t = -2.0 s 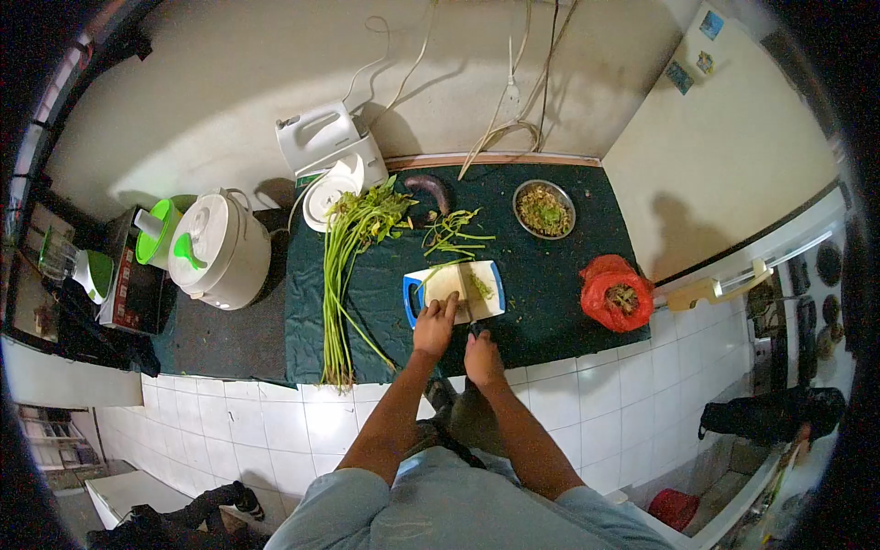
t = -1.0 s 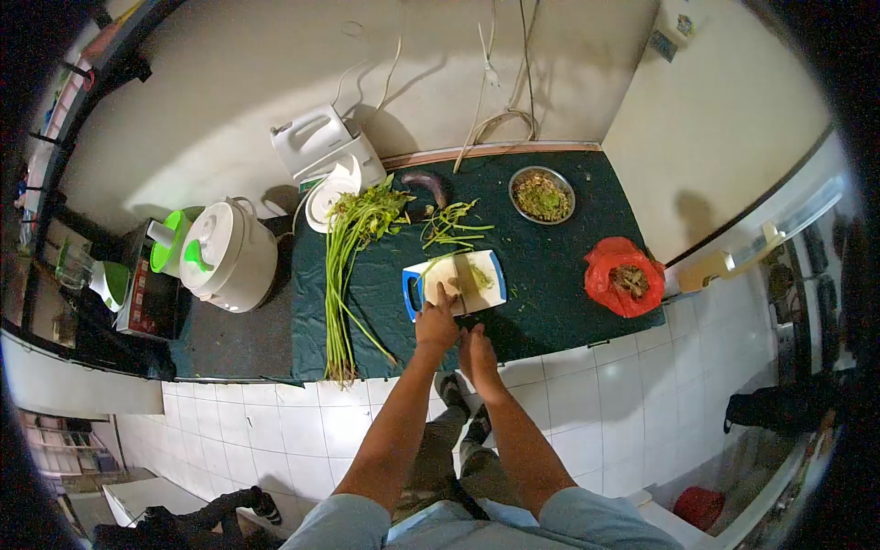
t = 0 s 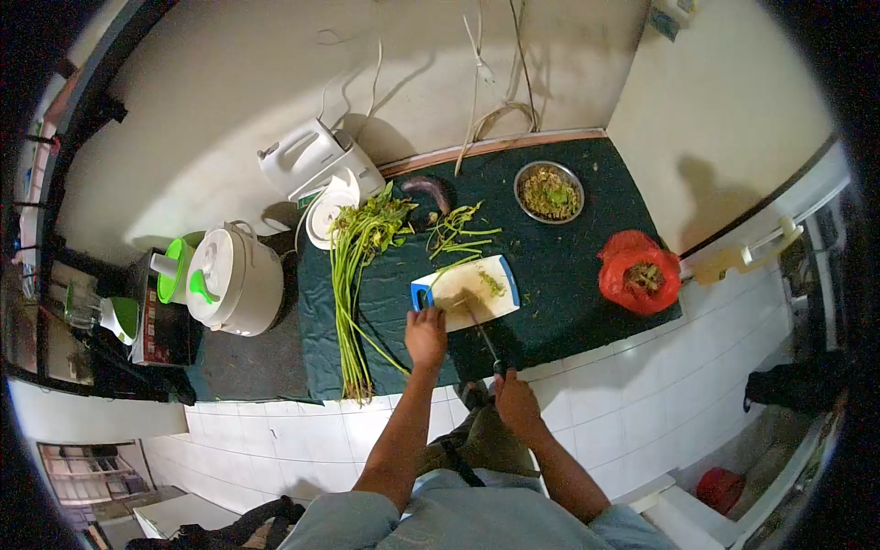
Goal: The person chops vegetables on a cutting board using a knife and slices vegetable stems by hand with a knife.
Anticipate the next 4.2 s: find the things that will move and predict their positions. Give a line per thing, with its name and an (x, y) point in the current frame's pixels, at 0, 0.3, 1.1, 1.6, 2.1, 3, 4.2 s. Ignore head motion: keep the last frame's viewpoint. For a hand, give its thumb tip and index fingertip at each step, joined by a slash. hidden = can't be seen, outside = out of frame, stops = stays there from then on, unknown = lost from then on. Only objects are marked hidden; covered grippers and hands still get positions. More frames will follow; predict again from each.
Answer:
large kitchen knife with black handle: (484, 337) (498, 311) (491, 307) (487, 299) (483, 305) (479, 302) (471, 307)
short green stem piece: (448, 307) (462, 304) (461, 311) (466, 316) (457, 312) (457, 319) (450, 318)
left hand: (441, 314)/(437, 313) (462, 315)/(460, 311) (461, 315)/(458, 313) (462, 328)/(463, 323) (459, 323)/(452, 317) (459, 325)/(450, 320) (458, 326)/(440, 322)
right hand: (497, 376)/(511, 375) (506, 352)/(513, 358) (495, 341)/(503, 344) (494, 330)/(504, 332) (487, 334)/(496, 334) (487, 334)/(496, 337) (478, 340)/(488, 343)

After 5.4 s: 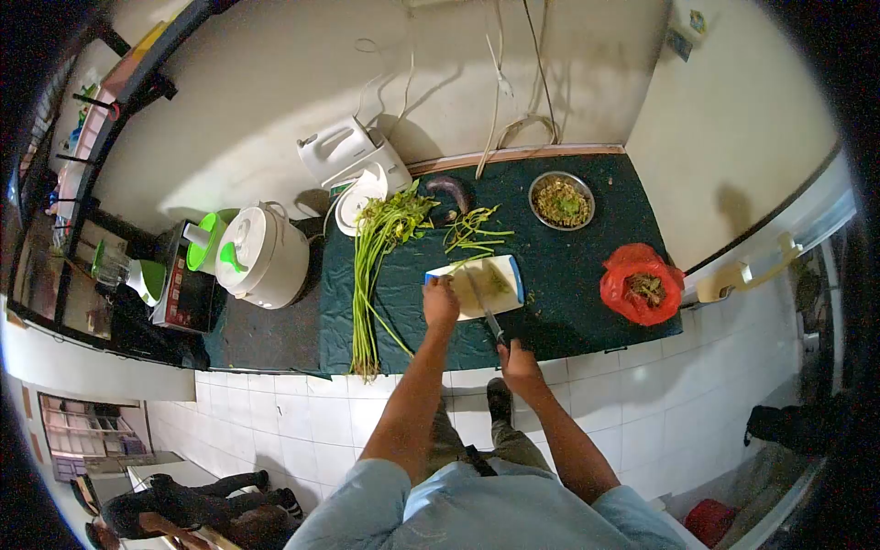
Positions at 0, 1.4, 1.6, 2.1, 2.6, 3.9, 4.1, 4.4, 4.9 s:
large kitchen knife with black handle: (487, 311) (471, 293) (469, 291) (468, 284) (470, 284) (461, 291) (465, 295) stops
short green stem piece: (452, 280) (457, 286) (456, 287) (456, 289) (452, 286) (452, 295) stops
left hand: (451, 287)/(451, 279) (449, 297)/(454, 290) (448, 301)/(452, 293) (451, 302)/(455, 294) (449, 297)/(450, 294) (449, 302)/(448, 300) (447, 306)/(449, 303) stops
right hand: (501, 347)/(511, 349) (468, 327)/(482, 335) (466, 321)/(479, 325) (466, 311)/(479, 313) (466, 312)/(478, 315) (464, 317)/(477, 321) (469, 324)/(482, 327) (468, 322)/(481, 324) (477, 327)/(490, 328)

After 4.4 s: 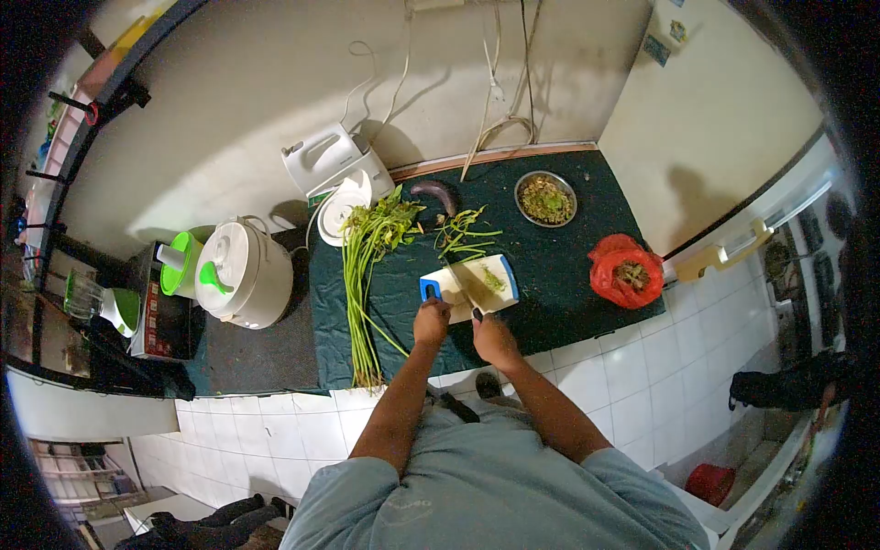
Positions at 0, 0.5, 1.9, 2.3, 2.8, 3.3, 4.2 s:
large kitchen knife with black handle: (466, 294) (469, 300) (460, 296) (462, 306) (457, 300) (454, 297) (456, 315)
left hand: (447, 311)/(450, 306) (447, 315)/(450, 309) (442, 314)/(444, 311) (445, 320)/(447, 312) (444, 319)/(444, 316) (445, 316)/(444, 315) (441, 317)/(437, 318)
right hand: (474, 322)/(485, 323) (483, 326)/(494, 326) (465, 327)/(477, 327) (467, 330)/(476, 334) (464, 323)/(474, 327) (457, 323)/(470, 323) (463, 342)/(478, 339)

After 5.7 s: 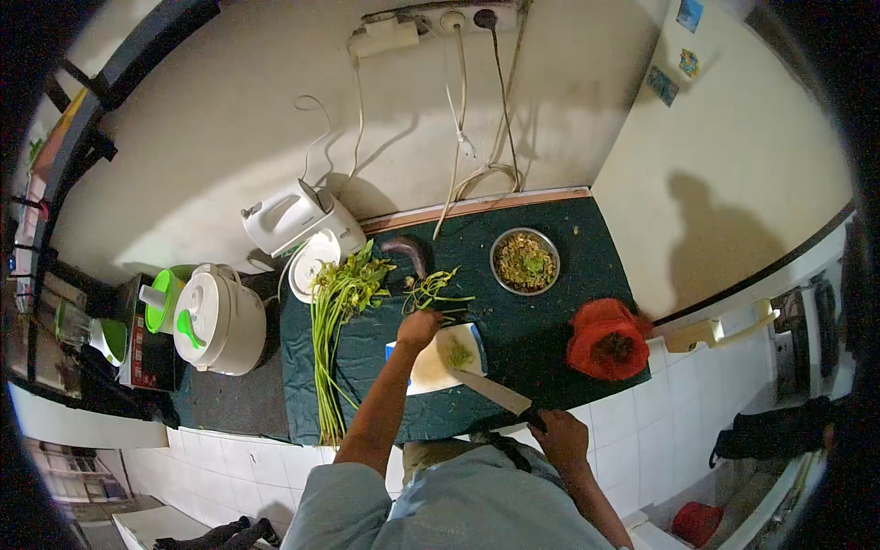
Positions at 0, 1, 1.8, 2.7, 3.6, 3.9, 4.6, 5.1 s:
large kitchen knife with black handle: (500, 396) (429, 306) (421, 298) (412, 305) (424, 309) stops
green vegetable stem: (443, 320) (415, 327) (420, 324) (413, 321) (416, 325) (416, 327) (423, 340) (425, 343)
left hand: (438, 323)/(438, 321) (398, 322)/(403, 306) (404, 322)/(410, 304) (407, 331)/(407, 313) (414, 337)/(413, 311) (415, 340)/(414, 314) (428, 358)/(434, 329) (428, 365)/(438, 339)
right hand: (535, 424)/(541, 416) (480, 383)/(467, 365) (481, 391)/(450, 371) (464, 398)/(443, 364) (470, 402)/(445, 359) (468, 406)/(446, 361) stops

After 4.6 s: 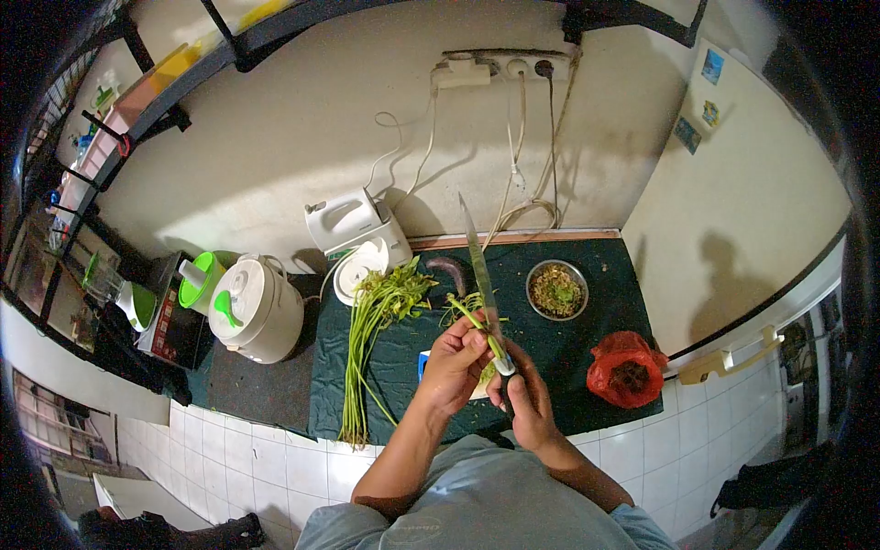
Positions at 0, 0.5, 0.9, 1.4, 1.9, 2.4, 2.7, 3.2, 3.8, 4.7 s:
large kitchen knife with black handle: (487, 294) (485, 296) (481, 296) (488, 291) (485, 291) (484, 293) (484, 294) (480, 295) (465, 309) (512, 318)
green vegetable stem: (476, 326) (478, 328) (482, 336) (490, 342) (493, 347) (498, 357) (497, 357) (498, 375) (489, 384) (462, 374)
split strip of green stem: hidden hidden hidden hidden hidden (522, 374) (520, 375) (521, 379) (506, 382) (538, 347)
left hand: (482, 336)/(488, 314) (482, 340)/(491, 322) (478, 336)/(483, 329) (486, 340)/(488, 329) (480, 334)/(486, 321) (474, 329)/(478, 316) (476, 335)/(480, 322) (476, 341)/(481, 323) (485, 364)/(481, 335) (458, 357)/(455, 341)
right hand: (516, 376)/(498, 342) (515, 377)/(497, 345) (513, 377)/(497, 347) (516, 377)/(502, 348) (515, 375)/(506, 344) (513, 375)/(504, 346) (512, 374)/(502, 345) (509, 377)/(503, 350) (497, 386)/(500, 353) (528, 351)/(515, 370)

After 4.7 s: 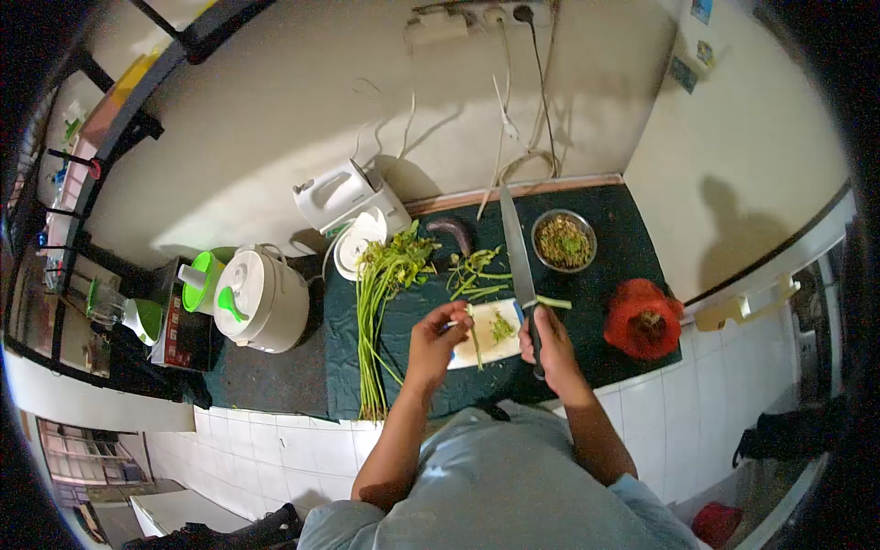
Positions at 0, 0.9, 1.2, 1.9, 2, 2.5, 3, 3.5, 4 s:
large kitchen knife with black handle: (521, 275) (503, 333) (490, 358) (478, 357) (477, 356) (473, 362) (473, 371) (481, 384) (484, 391)
left hand: (469, 323)/(464, 306) (468, 339)/(466, 328) (467, 341)/(466, 328) (464, 343)/(463, 328) (463, 342)/(463, 329) (464, 337)/(462, 334) (464, 343)/(463, 339) stops
right hand: (541, 308)/(529, 330) (521, 362)/(524, 363) (503, 387)/(509, 387) (489, 386)/(498, 390) (486, 386)/(496, 391) (475, 398)/(487, 403) (474, 404)/(487, 413) (484, 418)/(498, 426) (489, 432)/(503, 435)

